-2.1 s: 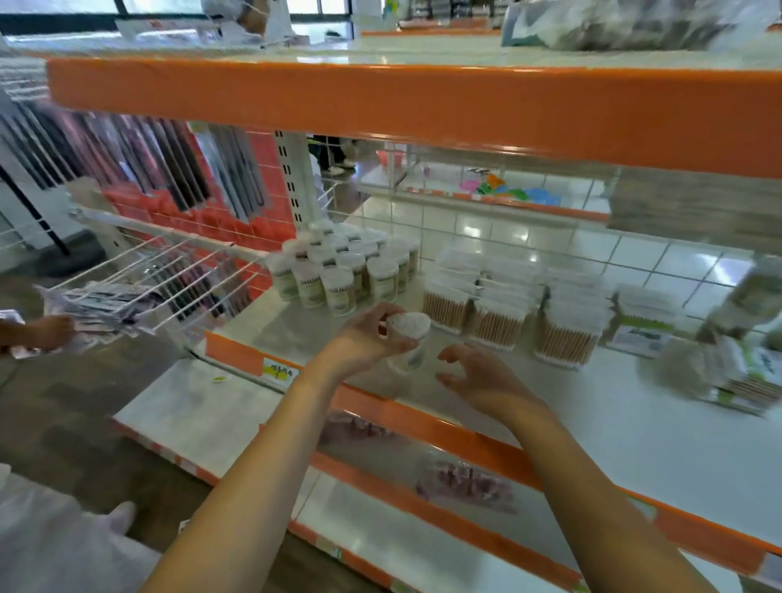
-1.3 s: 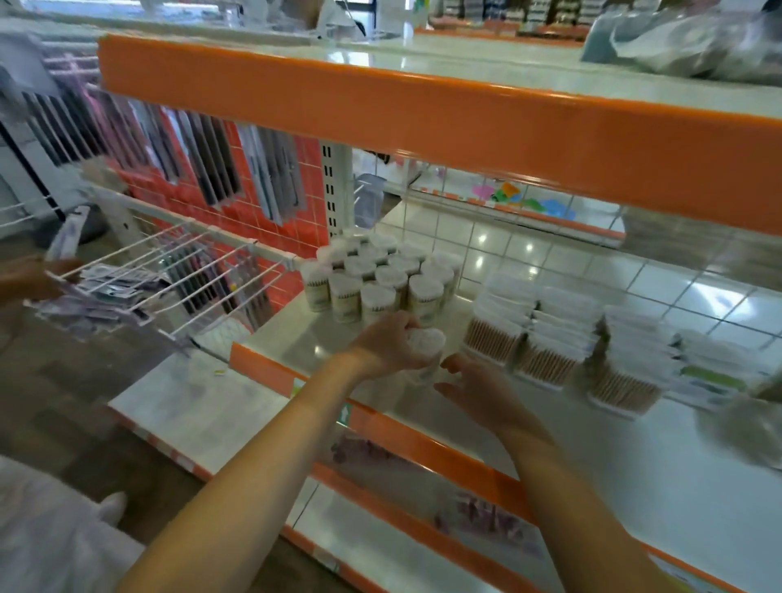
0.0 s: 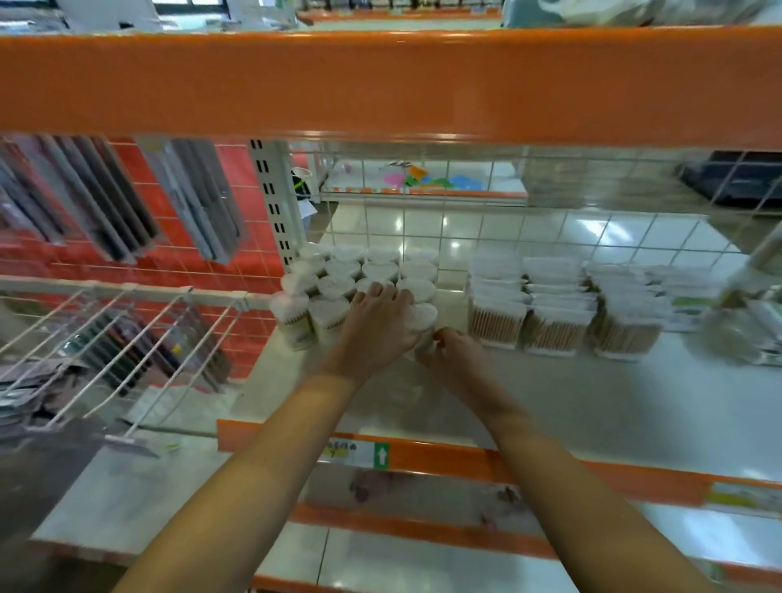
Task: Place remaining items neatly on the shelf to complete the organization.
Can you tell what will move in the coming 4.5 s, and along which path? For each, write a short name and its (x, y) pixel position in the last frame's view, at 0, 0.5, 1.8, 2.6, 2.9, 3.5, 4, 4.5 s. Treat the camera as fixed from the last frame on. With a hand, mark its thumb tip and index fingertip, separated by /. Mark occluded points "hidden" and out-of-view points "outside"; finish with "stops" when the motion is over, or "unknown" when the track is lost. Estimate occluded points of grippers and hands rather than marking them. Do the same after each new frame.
flat cotton swab packet: outside outside outside outside outside outside outside (774, 319)
left hand: (431, 329)/(404, 303) (428, 327)/(408, 296) (603, 402)/(606, 381) outside outside outside/(771, 373) outside/(766, 370) outside/(755, 362)
right hand: (418, 345)/(432, 345) (422, 349)/(434, 337) (623, 417)/(636, 399) outside outside outside outside outside

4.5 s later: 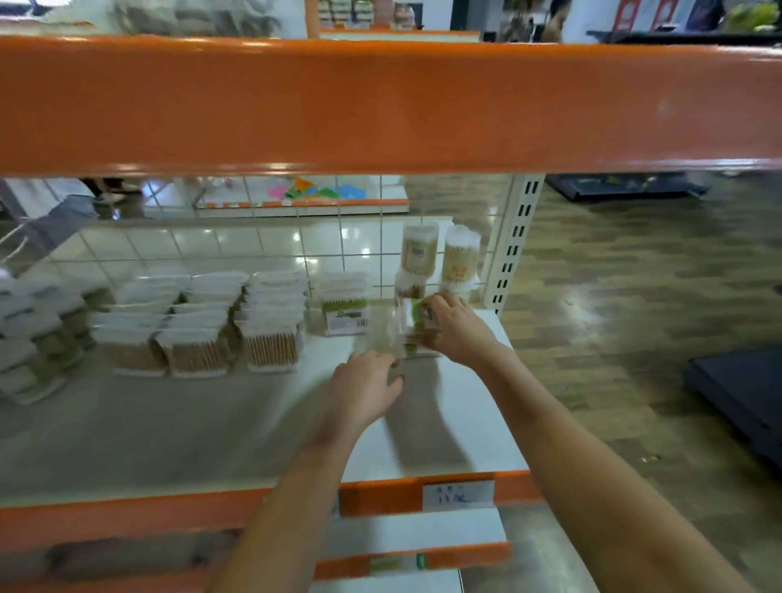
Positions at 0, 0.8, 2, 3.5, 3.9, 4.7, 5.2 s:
flat cotton swab packet: (415, 314) (425, 319) (328, 344) (339, 324) (339, 320) (329, 311) (329, 311)
left hand: (401, 371)/(395, 357) (388, 357)/(382, 339) (347, 340)/(327, 332) (342, 306)/(342, 295) (343, 301)/(341, 290) (376, 340)/(377, 320) (374, 370)/(378, 357)
right hand: (426, 340)/(425, 303) (447, 326)/(432, 303) (332, 391)/(355, 333) (383, 342)/(385, 349) (376, 338)/(374, 338) (413, 332)/(412, 314) (416, 344)/(409, 311)

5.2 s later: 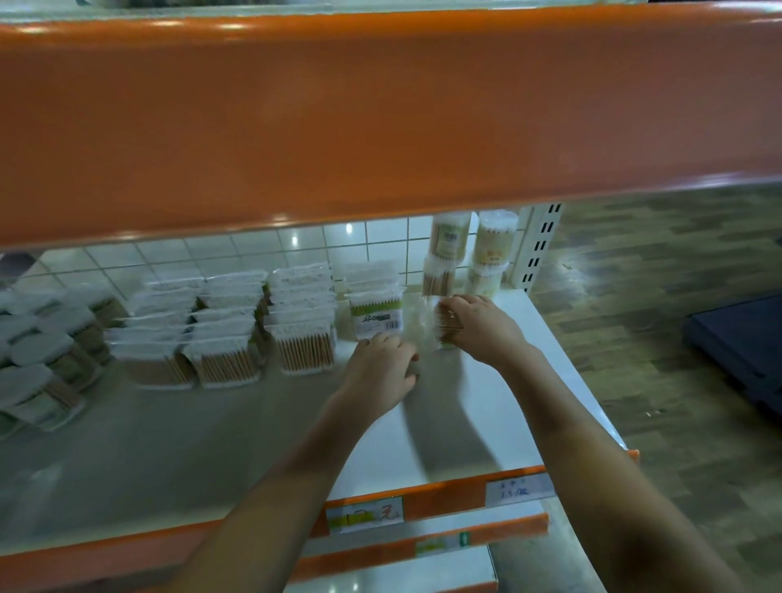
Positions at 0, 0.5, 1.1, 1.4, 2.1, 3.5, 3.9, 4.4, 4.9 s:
flat cotton swab packet: (447, 322) (452, 325) (404, 336) (383, 348) (378, 331) (360, 327) stops
flat cotton swab packet: hidden (455, 342) (455, 342) (455, 342) (455, 342) (433, 335) (410, 353) (394, 345) (382, 353)
left hand: (415, 365)/(416, 350) (408, 367)/(407, 350) (398, 331)/(386, 296) (381, 335)/(375, 310) (375, 315)/(366, 287) (393, 357)/(390, 321) (399, 352)/(394, 331) (383, 342)/(376, 316) (370, 338)/(367, 314)
right hand: (453, 333)/(441, 299) (481, 333)/(455, 308) (430, 349)/(409, 323) (403, 355)/(394, 337) (387, 334)/(404, 323) (451, 329)/(439, 313) (434, 338)/(415, 333) (419, 358)/(416, 347) (401, 364)/(405, 357)

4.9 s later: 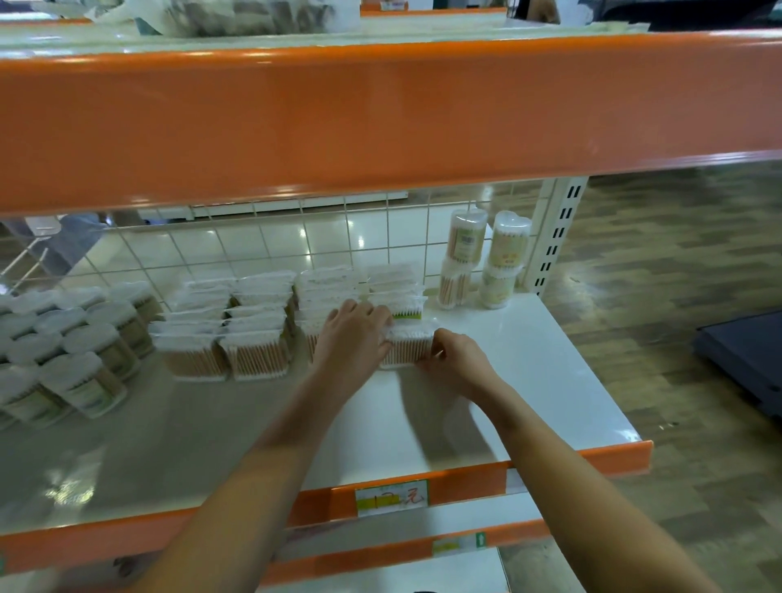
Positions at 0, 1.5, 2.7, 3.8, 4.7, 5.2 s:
clear cotton swab tub with yellowish label: (508, 241) (508, 241) (527, 243) (346, 379) (321, 375) (321, 375)
left hand: (394, 333)/(391, 311) (493, 333)/(489, 314) (489, 338)/(478, 322) (321, 434)/(310, 409) (314, 381)/(294, 342) (305, 354)/(312, 357)
right hand: (421, 360)/(426, 353) (512, 337)/(514, 325) (512, 262)/(525, 241) (329, 406)/(328, 372) (338, 368)/(322, 366) (322, 397)/(340, 361)

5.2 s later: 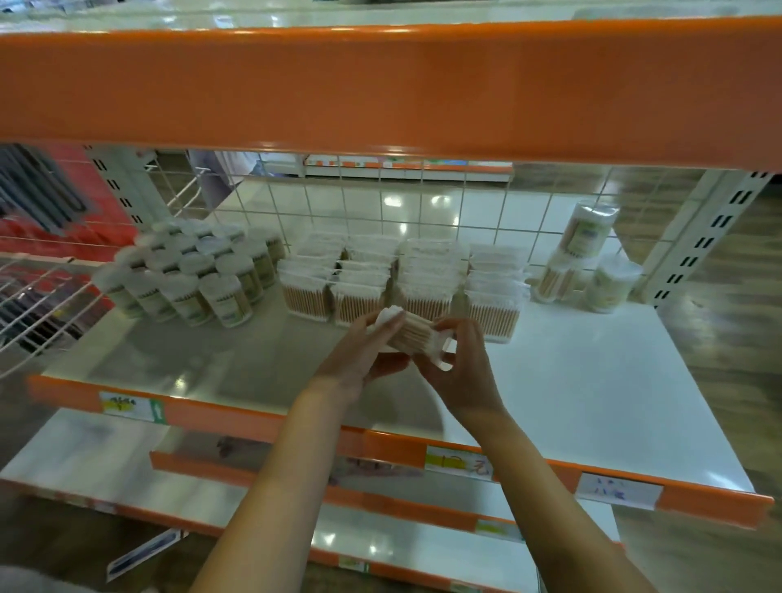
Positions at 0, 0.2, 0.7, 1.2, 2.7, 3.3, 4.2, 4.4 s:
clear cotton swab tub with yellowish label: (414, 335) (402, 345) (341, 365) (205, 406) (70, 336) (84, 319) (88, 309) (89, 311)
left hand: (406, 313)/(408, 317) (401, 328)/(395, 328) (336, 358)/(329, 344) (201, 395)/(200, 366) (74, 326)/(78, 306) (92, 333)/(93, 310) (94, 326)/(100, 301) (72, 333)/(71, 309)
right hand: (412, 355)/(434, 327) (399, 375)/(415, 344) (401, 368)/(397, 349) (276, 398)/(277, 377) (108, 351)/(120, 340) (98, 331)/(127, 330) (110, 333)/(127, 321) (120, 335)/(141, 328)

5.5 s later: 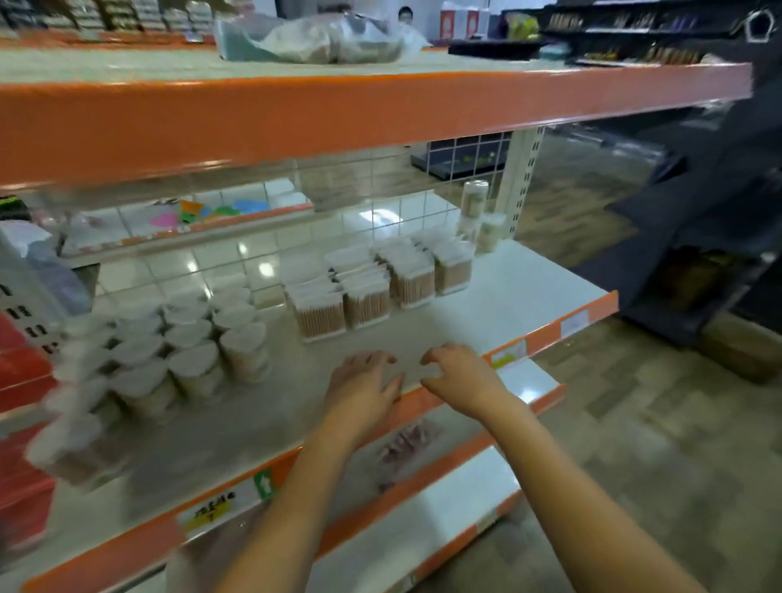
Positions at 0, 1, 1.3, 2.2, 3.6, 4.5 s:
clear cotton swab tub with yellowish label: (491, 232) (491, 232) (491, 232) (484, 229) (454, 283) (272, 430)
left hand: (401, 369)/(393, 354) (520, 288)/(510, 283) (520, 278)/(508, 276) (500, 272)/(488, 266) (436, 333)/(413, 327) (303, 453)/(261, 436)
right hand: (420, 374)/(421, 356) (534, 291)/(534, 282) (524, 280)/(523, 274) (481, 232)/(485, 213) (453, 288)/(441, 263) (259, 442)/(248, 402)

